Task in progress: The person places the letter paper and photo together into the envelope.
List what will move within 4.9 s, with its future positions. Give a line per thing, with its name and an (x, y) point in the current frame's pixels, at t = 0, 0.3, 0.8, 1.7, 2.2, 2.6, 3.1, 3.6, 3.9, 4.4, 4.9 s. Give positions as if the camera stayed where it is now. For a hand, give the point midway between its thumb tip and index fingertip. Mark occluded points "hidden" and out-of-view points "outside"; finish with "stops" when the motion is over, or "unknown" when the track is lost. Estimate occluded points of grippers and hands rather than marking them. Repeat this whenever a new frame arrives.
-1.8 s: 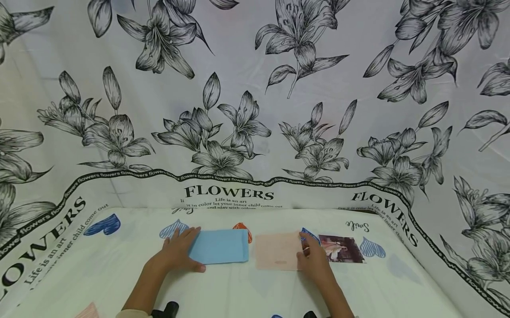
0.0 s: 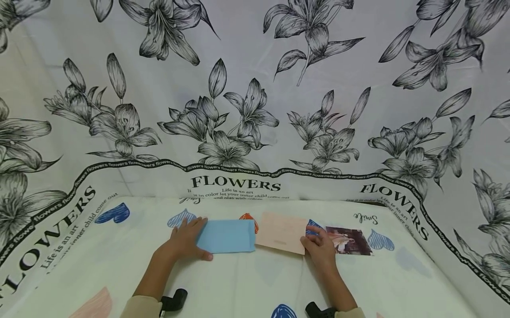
pink letter paper: (281, 233) (281, 235) (277, 238) (275, 237) (273, 236) stops
right hand: (299, 235) (297, 235) (294, 237) (292, 236) (289, 236) (287, 238) (288, 240) (288, 240) (290, 236) stops

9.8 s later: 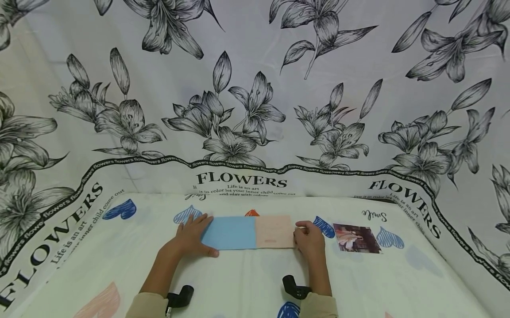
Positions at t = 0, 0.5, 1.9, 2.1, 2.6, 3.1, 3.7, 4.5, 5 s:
right hand: (291, 228) (292, 228) (288, 229) (287, 229) (285, 228) (283, 228) (279, 227) stops

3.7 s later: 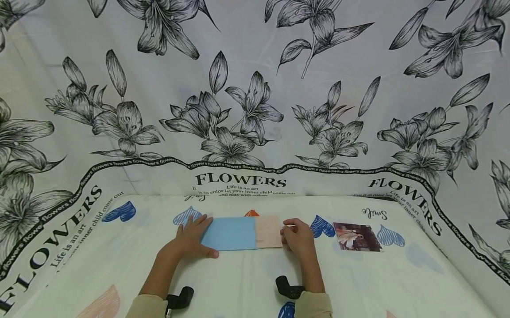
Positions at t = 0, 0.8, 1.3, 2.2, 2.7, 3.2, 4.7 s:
right hand: (279, 227) (277, 228) (275, 228) (271, 229) (265, 230) (264, 230) (259, 231)

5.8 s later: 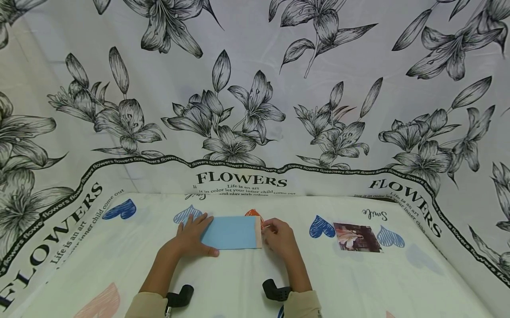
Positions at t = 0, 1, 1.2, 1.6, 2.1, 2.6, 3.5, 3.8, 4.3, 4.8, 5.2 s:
printed photo: (357, 237) (357, 237) (357, 237) (357, 237) (357, 237) (357, 237) (357, 237) (361, 235) (357, 233) (345, 231) (344, 231)
right hand: (258, 229) (256, 230) (255, 230) (253, 232) (250, 233) (251, 232) (296, 222) (336, 229) (345, 237) stops

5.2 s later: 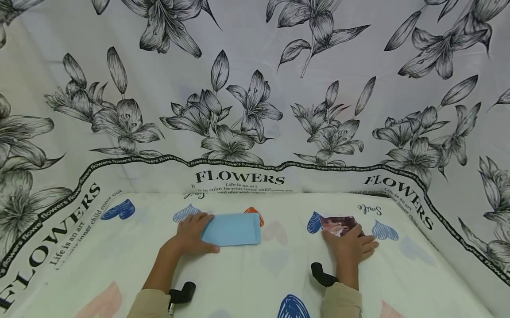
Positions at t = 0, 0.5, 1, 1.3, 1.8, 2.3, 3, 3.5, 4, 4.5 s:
printed photo: (341, 226) (340, 227) (326, 228) (311, 227) (289, 231) (283, 224) (278, 219) (275, 225) stops
right hand: (339, 231) (342, 232) (348, 232) (329, 232) (305, 230) (299, 229) (294, 227) (290, 228) stops

